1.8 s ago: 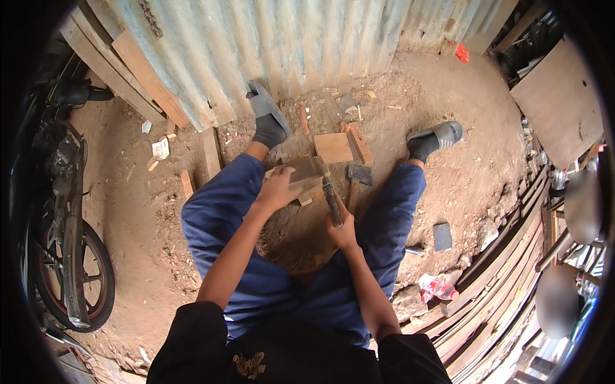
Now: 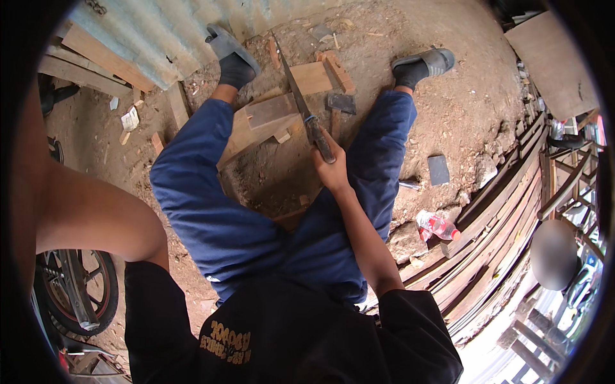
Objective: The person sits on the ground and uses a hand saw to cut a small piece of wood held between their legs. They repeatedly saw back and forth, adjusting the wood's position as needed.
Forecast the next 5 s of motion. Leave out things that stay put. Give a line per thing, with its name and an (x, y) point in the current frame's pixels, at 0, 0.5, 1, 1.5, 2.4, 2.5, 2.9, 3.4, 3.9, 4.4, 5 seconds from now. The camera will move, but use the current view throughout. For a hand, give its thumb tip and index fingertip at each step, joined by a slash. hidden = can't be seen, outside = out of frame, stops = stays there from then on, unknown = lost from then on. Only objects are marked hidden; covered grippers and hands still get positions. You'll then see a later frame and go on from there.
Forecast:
hand saw with dark handle: (304, 108) (303, 107) (309, 110) (307, 111) (308, 113) (307, 114) (306, 123) (321, 161) (319, 168) (319, 166) (313, 152)
right hand: (315, 149)/(319, 127) (315, 148)/(320, 126) (318, 149)/(323, 128) (315, 148)/(322, 130) (316, 149)/(325, 129) (315, 150)/(325, 130) (316, 165)/(326, 143) (328, 211)/(341, 181) (323, 224)/(339, 189) (320, 228)/(339, 191) (314, 206)/(327, 177)

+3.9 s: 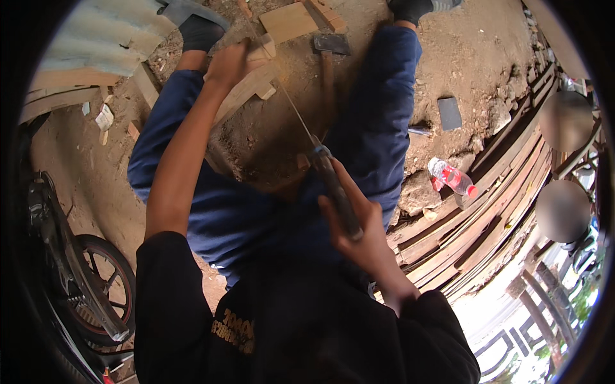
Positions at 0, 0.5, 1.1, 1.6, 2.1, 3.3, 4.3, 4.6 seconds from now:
hand saw with dark handle: (309, 134) (310, 132) (300, 114) (294, 99) (292, 94) (286, 97) (300, 90) (295, 91)
small wooden block: (250, 56) (249, 57) (243, 57) (232, 59) stops
left hand: (265, 63)/(248, 44) (258, 62)/(241, 45) (251, 61)/(235, 41) (55, 84)/(101, 4) outside (32, 150)/(49, 89) (242, 265)/(250, 265) (127, 202)/(134, 194)
right hand: (323, 203)/(338, 159) (320, 208)/(338, 159) (310, 180)/(322, 141) (305, 146)/(313, 116) (308, 141)/(316, 113) (308, 146)/(316, 117) (312, 142)/(321, 113) (312, 141)/(320, 112)

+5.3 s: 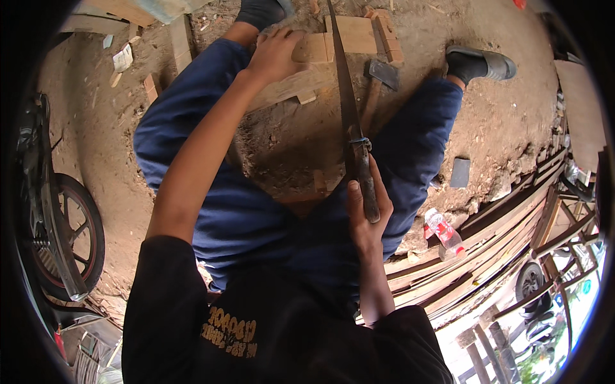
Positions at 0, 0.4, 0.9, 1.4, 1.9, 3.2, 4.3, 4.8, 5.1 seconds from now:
hand saw with dark handle: (351, 117) (351, 118) (356, 127) (358, 140) (357, 140) (349, 138) (339, 92) (345, 123) (350, 118)
left hand: (304, 65)/(302, 32) (319, 69)/(309, 33) (324, 74)/(307, 34) (324, 72)/(306, 38) (318, 87)/(311, 38) (311, 84)/(305, 37) (312, 85)/(306, 39) (318, 88)/(310, 39) (321, 85)/(311, 37)
right hand: (351, 181)/(368, 156) (353, 180)/(372, 153) (359, 189)/(377, 162) (360, 205)/(379, 177) (359, 205)/(379, 175) (343, 191)/(363, 158) (332, 150)/(350, 116) (341, 167)/(359, 137) (347, 174)/(364, 143)

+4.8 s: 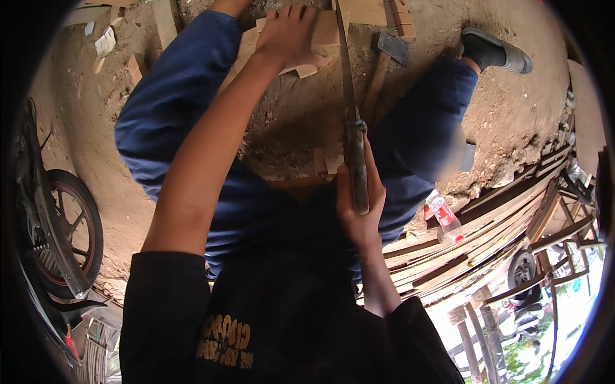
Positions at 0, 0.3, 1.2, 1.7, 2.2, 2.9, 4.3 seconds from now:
hand saw with dark handle: (351, 106) (357, 101) (354, 104) (368, 124) (370, 126) (370, 142) (358, 61)
small wooden block: (302, 29) (302, 28) (298, 21) (297, 29) (299, 26) (295, 23) (295, 14)
left hand: (321, 61)/(312, 7) (324, 58)/(312, 6) outside (310, 6)/(288, 8) (305, 1)/(290, 12) outside/(280, 6) outside/(274, 3)
right hand: (345, 156)/(367, 122) (352, 164)/(371, 130) (350, 166)/(371, 134) (362, 187)/(385, 148) (362, 187)/(381, 148) (360, 205)/(387, 160) (346, 141)/(366, 93)

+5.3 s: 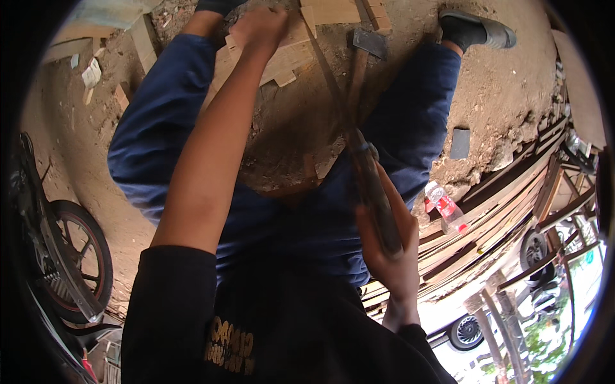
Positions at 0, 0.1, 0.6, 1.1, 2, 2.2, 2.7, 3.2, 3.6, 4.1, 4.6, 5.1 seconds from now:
hand saw with dark handle: (353, 132) (353, 138) (329, 80) (329, 98) (325, 117) (310, 63) (317, 118) (318, 86) (334, 164) (327, 118) (324, 108) (338, 156)
left hand: (272, 4)/(260, 5) (276, 3)/(264, 4) (287, 10)/(271, 14) (280, 10)/(269, 18) (274, 10)/(261, 17) (273, 14)/(260, 18) (265, 12)/(255, 18) (280, 25)/(274, 18) (282, 21)/(272, 17) (283, 21)/(274, 19) (280, 25)/(271, 22) (278, 21)/(267, 18)
right hand: (360, 206)/(377, 157) (360, 205)/(376, 156) (342, 162)/(351, 119) (332, 162)/(345, 118) (317, 179)/(335, 136) (307, 143)/(326, 100) (314, 182)/(337, 140) (301, 154)/(316, 158) (319, 221)/(325, 221) (317, 181)/(324, 187) (316, 173)/(324, 179) (330, 209)/(333, 214)

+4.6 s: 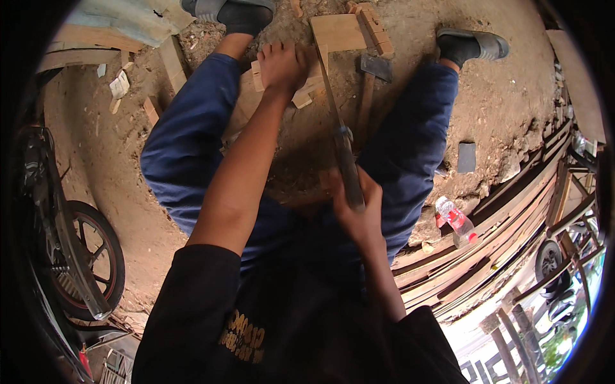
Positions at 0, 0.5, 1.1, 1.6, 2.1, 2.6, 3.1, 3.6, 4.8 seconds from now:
hand saw with dark handle: (338, 123) (351, 163) (338, 103) (351, 105) (343, 117) (343, 109) (352, 140) (360, 160) (374, 192)
small wooden block: (290, 66) (290, 63) (290, 67) (293, 52) (293, 55) (295, 57) (295, 59) (295, 63) (289, 65)
left hand: (298, 51)/(290, 48) (296, 47)/(286, 45) (307, 54)/(295, 45) (303, 64)/(285, 42) (302, 67)/(289, 48) (306, 70)/(289, 50) (309, 71)/(292, 48) (308, 70)/(292, 44) (306, 77)/(288, 46)
right hand: (333, 180)/(339, 186) (345, 210)/(347, 215) (334, 153)/(342, 165) (348, 163)/(357, 181) (348, 173)/(357, 190) (346, 165)/(355, 181) (352, 203)/(357, 212) (360, 221)/(363, 223) (378, 251)/(383, 258)

